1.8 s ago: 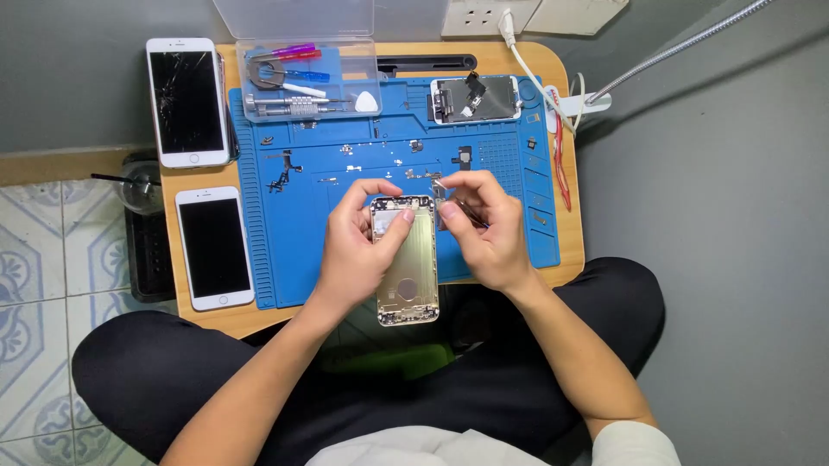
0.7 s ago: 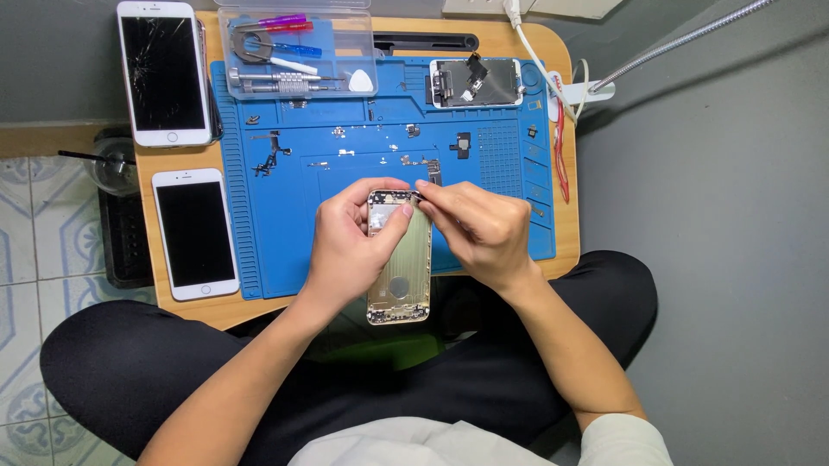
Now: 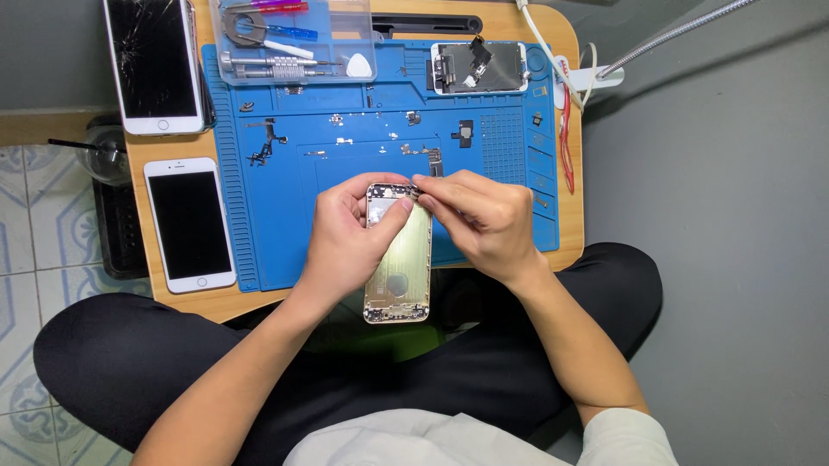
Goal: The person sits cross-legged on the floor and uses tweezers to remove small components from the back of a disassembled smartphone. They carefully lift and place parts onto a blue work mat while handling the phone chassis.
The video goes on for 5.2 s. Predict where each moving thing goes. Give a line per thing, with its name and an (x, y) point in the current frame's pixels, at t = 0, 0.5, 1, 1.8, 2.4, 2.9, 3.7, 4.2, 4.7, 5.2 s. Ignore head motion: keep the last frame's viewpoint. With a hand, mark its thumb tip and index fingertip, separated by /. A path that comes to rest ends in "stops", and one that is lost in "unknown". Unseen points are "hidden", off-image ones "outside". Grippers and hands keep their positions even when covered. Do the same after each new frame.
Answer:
gold phone chassis: (398, 254) (396, 253) (395, 253) (395, 254) (400, 256) (403, 255) (404, 260) (393, 251) (395, 250) (404, 225)
metal tweezers: hidden hidden (460, 200) (457, 201) (467, 203) (468, 204) (466, 206) (486, 164) (504, 190) (532, 201)
left hand: (405, 205)/(405, 184) (403, 206)/(405, 184) (404, 208)/(407, 185) (404, 210)/(409, 185) (410, 216)/(414, 191) (411, 217)/(413, 192) (418, 222)/(421, 198) (389, 195)/(400, 181) (361, 182)/(390, 168) (362, 175)/(372, 141)
right hand: (426, 190)/(409, 185) (426, 192)/(408, 187) (427, 191)/(409, 187) (428, 191)/(410, 186) (427, 196)/(417, 184) (431, 201)/(421, 190) (429, 200)/(424, 196) (470, 154)/(453, 147) (521, 161)/(495, 151) (517, 147)/(487, 153)

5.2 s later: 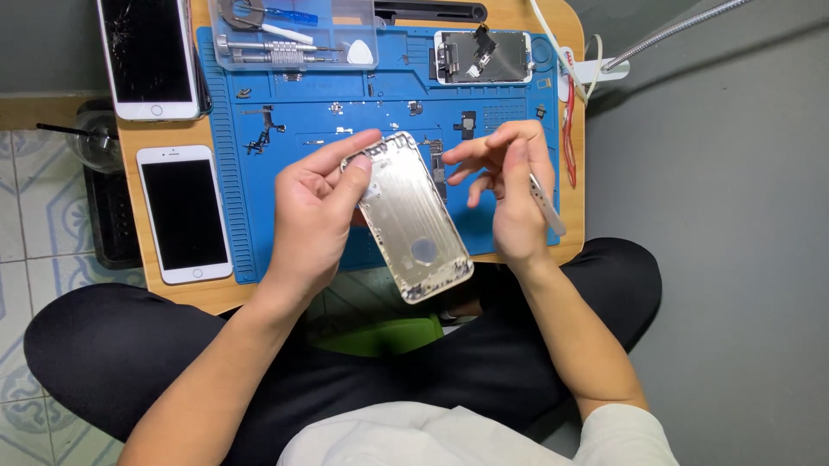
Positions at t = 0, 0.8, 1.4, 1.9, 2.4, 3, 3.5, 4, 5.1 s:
gold phone chassis: (407, 217) (397, 168) (312, 169) (312, 178) (311, 180) (312, 181) (313, 182) (320, 187) (330, 199)
metal tweezers: (538, 194) (513, 214) (558, 200) (489, 234) (479, 234) stops
left hand: (364, 166)/(374, 131) (408, 200)/(402, 171) (364, 167)/(389, 131) (377, 181)/(393, 152) (379, 183)/(390, 152) (400, 162)/(409, 155) (416, 183)/(410, 155) (388, 188)/(416, 163) (407, 179)/(425, 182)
right hand: (524, 139)/(493, 144) (453, 166)/(463, 138) (585, 165)/(514, 171) (444, 231)/(447, 219) (434, 225)/(445, 216) (427, 218)/(437, 219) (424, 214)/(430, 217) stops

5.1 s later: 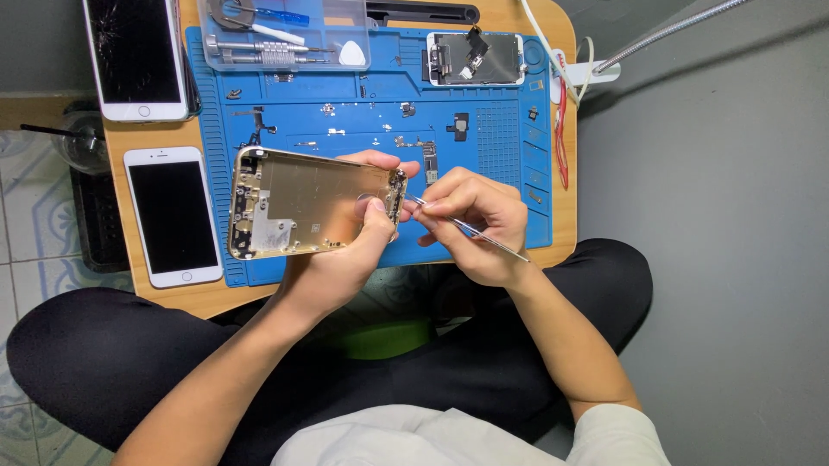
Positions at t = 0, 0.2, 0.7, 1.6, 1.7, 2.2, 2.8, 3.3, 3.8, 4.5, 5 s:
gold phone chassis: (320, 202) (320, 205) (321, 204) (324, 204) (324, 204) (325, 203) (320, 193) (318, 189) (315, 185) stops
left hand: (398, 182)/(416, 185) (403, 185)/(417, 186) (413, 187)/(411, 189) (417, 191)/(410, 186) (415, 192)/(410, 186) (413, 187)/(414, 184) (406, 183)/(417, 182) (401, 183)/(418, 184) (385, 202)/(405, 165) (385, 203)/(406, 171) (382, 201)/(404, 172)

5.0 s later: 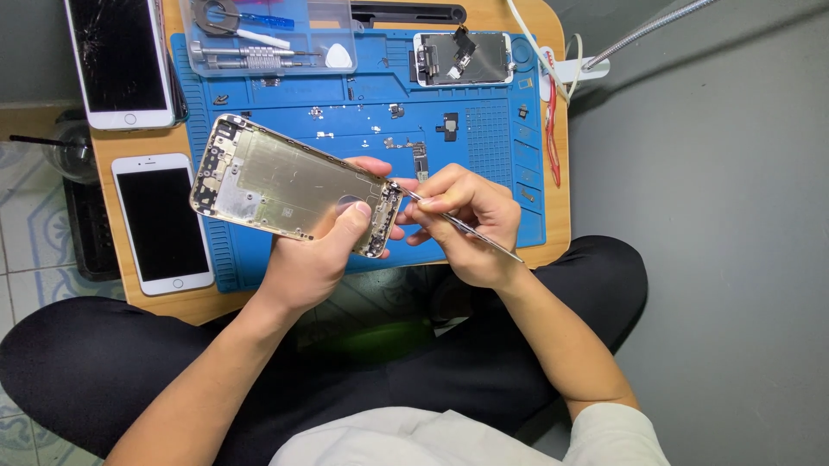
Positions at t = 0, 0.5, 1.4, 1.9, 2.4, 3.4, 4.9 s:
metal tweezers: (464, 227) (464, 227) (467, 226) (466, 226) (473, 223) (493, 216) (480, 231)
left hand: (369, 202)/(391, 172) (372, 205)/(386, 171) (367, 204)/(385, 171) (372, 205)/(387, 173) (368, 202)/(387, 171) (370, 205)/(387, 176) (375, 211)/(370, 173)
right hand: (415, 210)/(424, 211) (420, 214)/(428, 213) (420, 215)/(430, 217) (421, 215)/(430, 214) (423, 213)/(437, 207) (455, 198)/(475, 195) (438, 221)/(440, 215)

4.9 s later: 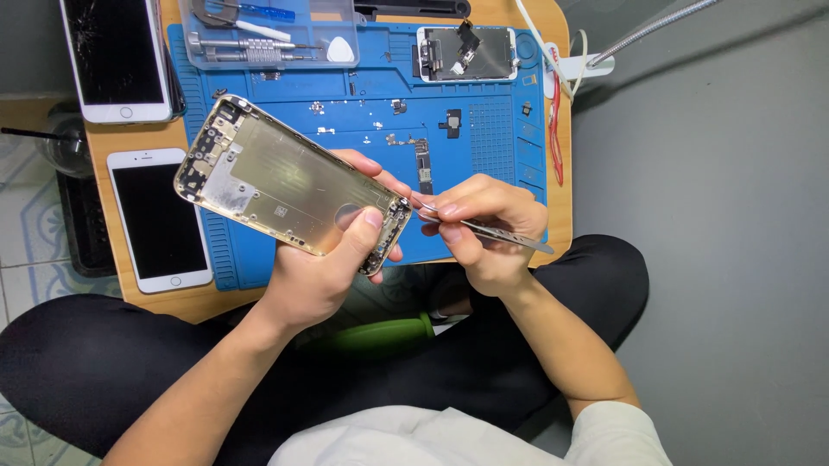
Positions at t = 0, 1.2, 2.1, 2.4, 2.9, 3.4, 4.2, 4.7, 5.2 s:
metal tweezers: (486, 232) (481, 232) (479, 227) (479, 227) (479, 226) (482, 226) (489, 221) (506, 218) (492, 235)
right hand: (443, 221)/(444, 215) (437, 221)/(437, 221) (435, 219)/(437, 215) (433, 217)/(435, 216) (435, 219)/(437, 215) (437, 218)/(443, 216) (450, 212)/(458, 212) (477, 205)/(466, 200) (455, 225)/(440, 210)

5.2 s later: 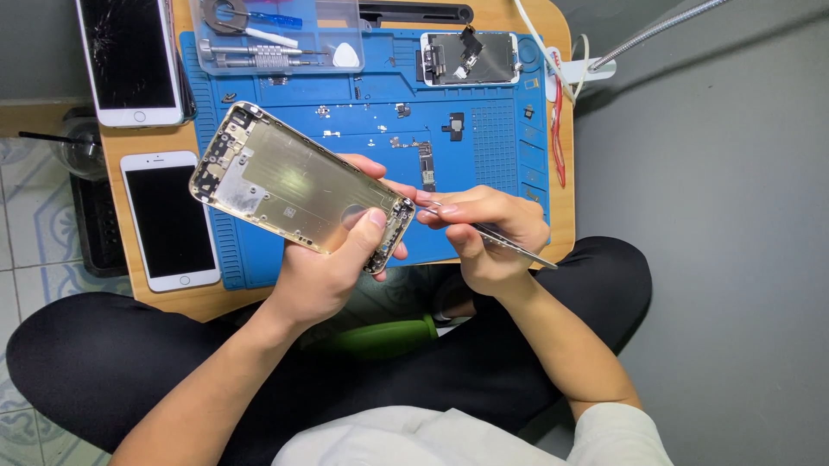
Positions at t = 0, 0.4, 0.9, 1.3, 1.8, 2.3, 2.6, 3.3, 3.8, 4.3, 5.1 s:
gold phone chassis: (302, 186) (302, 186) (303, 184) (305, 184) (317, 184) (367, 205) (415, 257) (414, 222) (489, 134) (494, 128) (510, 122)
metal tweezers: (492, 236) (486, 230) (485, 233) (485, 233) (499, 229) (525, 220) (493, 214) (520, 253) (572, 193) (573, 191) (583, 184)
left hand: (382, 212)/(379, 176) (382, 208)/(378, 174) (382, 210)/(380, 172) (381, 210)/(379, 173) (383, 206)/(384, 169) (410, 237)/(436, 200) (439, 302)/(453, 266) (363, 196)/(352, 156) (380, 264)/(395, 257) unknown
right hand: (455, 226)/(441, 211) (445, 221)/(435, 210) (440, 220)/(429, 212) (439, 220)/(429, 215) (456, 216)/(444, 208) (504, 187)/(475, 172) (428, 196)/(443, 154) (464, 244)/(466, 203) (533, 174)/(542, 145) (532, 170)/(542, 138) (542, 161)/(551, 135)

